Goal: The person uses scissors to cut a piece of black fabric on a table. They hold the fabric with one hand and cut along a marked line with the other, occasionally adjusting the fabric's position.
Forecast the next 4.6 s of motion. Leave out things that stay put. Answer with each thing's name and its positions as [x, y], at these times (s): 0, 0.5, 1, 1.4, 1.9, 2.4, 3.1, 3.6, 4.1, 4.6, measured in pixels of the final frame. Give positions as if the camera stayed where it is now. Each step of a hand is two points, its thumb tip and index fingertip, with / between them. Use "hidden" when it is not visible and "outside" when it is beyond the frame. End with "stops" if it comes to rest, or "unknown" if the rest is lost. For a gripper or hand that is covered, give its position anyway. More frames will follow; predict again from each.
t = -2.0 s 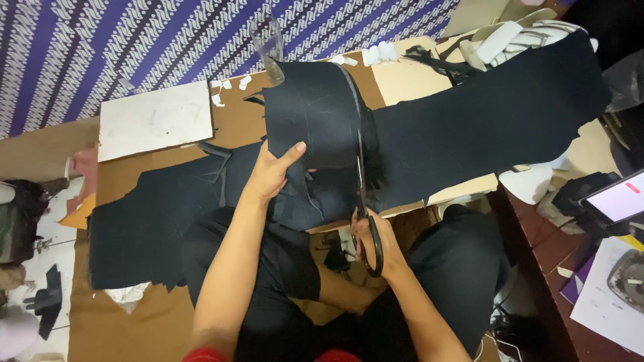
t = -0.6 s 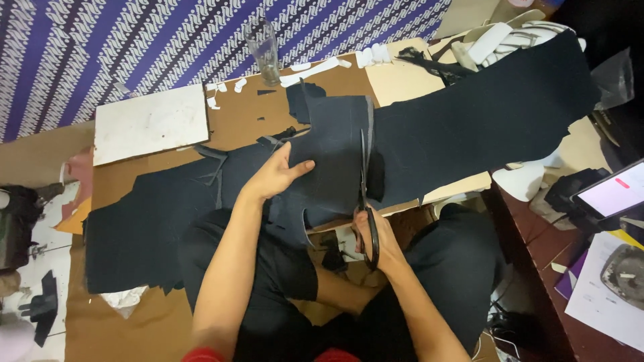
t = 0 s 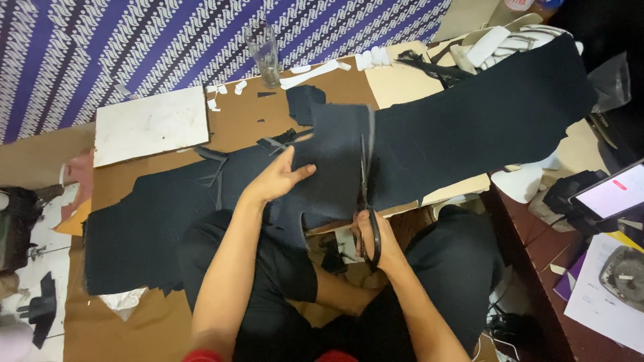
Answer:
large black-handled scissors: [365, 201] [374, 199] [374, 203] [398, 189] [426, 191] [421, 191] [400, 188] [370, 205] [355, 203] [348, 215]
medium black fabric piece: [330, 169] [333, 181] [327, 186] [333, 182] [328, 184] [329, 179] [356, 172] [324, 142] [347, 157] [337, 159]
left hand: [300, 170]/[301, 155] [324, 177]/[328, 161] [300, 183]/[306, 170] [293, 170]/[265, 152] [376, 224]/[380, 214] [348, 198]/[334, 199] [340, 177]/[350, 157] [322, 138]/[313, 96] [340, 176]/[338, 132] [325, 173]/[326, 128]
right hand: [361, 210]/[355, 241] [361, 208]/[358, 232] [368, 207]/[364, 235] [403, 188]/[379, 213] [439, 184]/[404, 203] [428, 189]/[399, 208] [354, 186]/[380, 170] [364, 220]/[352, 218] [350, 216]/[337, 220] [352, 226]/[342, 245]

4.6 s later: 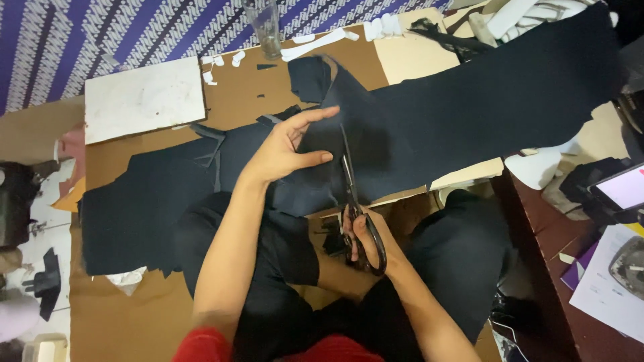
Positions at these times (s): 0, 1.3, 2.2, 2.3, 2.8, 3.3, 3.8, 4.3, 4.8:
large black-handled scissors: [353, 201] [342, 218] [344, 208] [343, 205] [371, 163] [432, 163] [353, 196] [353, 191] [353, 189]
medium black fabric piece: [344, 143] [334, 174] [346, 171] [351, 166] [362, 150] stops
small black fabric cutout: hidden hidden hidden [309, 179] [312, 199] [360, 137] [308, 112] [317, 116] [321, 116]
left hand: [330, 157]/[332, 107] [305, 181]/[337, 145] [319, 176]/[347, 138] [312, 174]/[330, 119] [334, 215]/[355, 160] [368, 163]/[372, 145] [326, 130]/[317, 106] [336, 139]/[329, 113] [342, 141]/[335, 113]
right hand: [357, 215]/[346, 232] [338, 232]/[349, 256] [337, 212]/[347, 232] [339, 221]/[349, 235] [331, 188]/[350, 182] [372, 160]/[392, 162] [344, 207]/[334, 206] [338, 199]/[339, 208] [343, 204]/[337, 210]

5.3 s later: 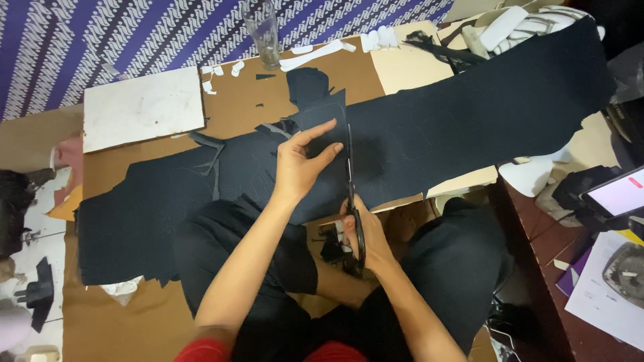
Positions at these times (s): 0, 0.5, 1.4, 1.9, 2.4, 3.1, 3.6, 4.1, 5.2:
large black-handled scissors: [352, 196] [352, 197] [363, 190] [368, 187] [364, 190] [354, 194] [355, 195] stops
small black fabric cutout: [321, 127] [320, 125] [335, 138] [340, 146] [332, 145] [325, 134] [323, 136] [317, 139] [319, 144]
left hand: [340, 149]/[334, 124] [342, 149]/[334, 123] [357, 162]/[350, 133] [358, 164]/[352, 131] [341, 155]/[334, 110] [340, 135]/[331, 130] [340, 142]/[332, 132] [333, 145]/[327, 132] [330, 146]/[322, 120]
right hand: [341, 219]/[339, 218] [341, 215]/[341, 228] [353, 207]/[351, 222] [362, 204]/[345, 207] [363, 205]/[350, 219] [340, 205]/[342, 224] [350, 211]/[342, 221] [341, 212]/[348, 233] [353, 214]/[344, 231]

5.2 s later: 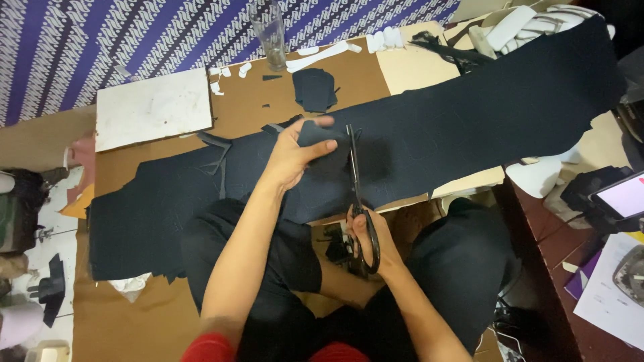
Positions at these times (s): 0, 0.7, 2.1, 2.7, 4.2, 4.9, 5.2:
large black-handled scissors: [358, 199] [357, 196] [361, 203] [364, 199] [388, 172] [398, 172] [399, 170]
small black fabric cutout: [324, 144] [327, 136] [336, 139] [339, 144] [348, 161] [341, 158] [316, 94]
left hand: [335, 146]/[327, 120] [345, 140]/[337, 123] [350, 153]/[344, 124] [358, 163]/[351, 127] [341, 175]/[337, 162] [344, 162]/[330, 151] [312, 113]/[301, 112]
right hand: [357, 213]/[349, 230] [346, 211]/[339, 221] [353, 214]/[353, 233] [355, 213]/[351, 228] [358, 175]/[366, 188] [356, 173]/[370, 176] [356, 177]/[372, 181]

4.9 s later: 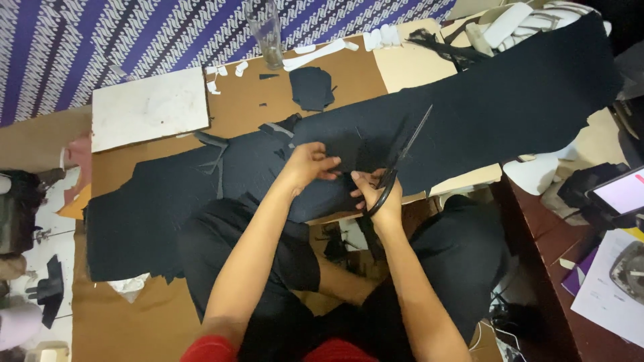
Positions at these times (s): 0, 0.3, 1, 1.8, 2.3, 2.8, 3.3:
large black-handled scissors: [394, 169] [396, 167] [413, 178] [383, 184] [355, 201] stops
medium black fabric piece: [355, 161] [355, 161] [353, 174] [348, 160] [306, 124] [329, 141] [330, 141]
small black fabric cutout: [337, 156] [311, 92] [310, 84] stops
left hand: [341, 160]/[326, 148] [309, 110]/[298, 110] [334, 199]/[321, 169] [332, 159]/[307, 126] [296, 128]/[279, 111] [309, 148]/[300, 122] [315, 149]/[306, 121]
right hand: [353, 171]/[367, 174] [352, 174]/[368, 179] [382, 181]/[392, 189] [358, 188]/[367, 195] [347, 212]/[344, 220] [342, 213]/[338, 212] [340, 211]/[347, 229]

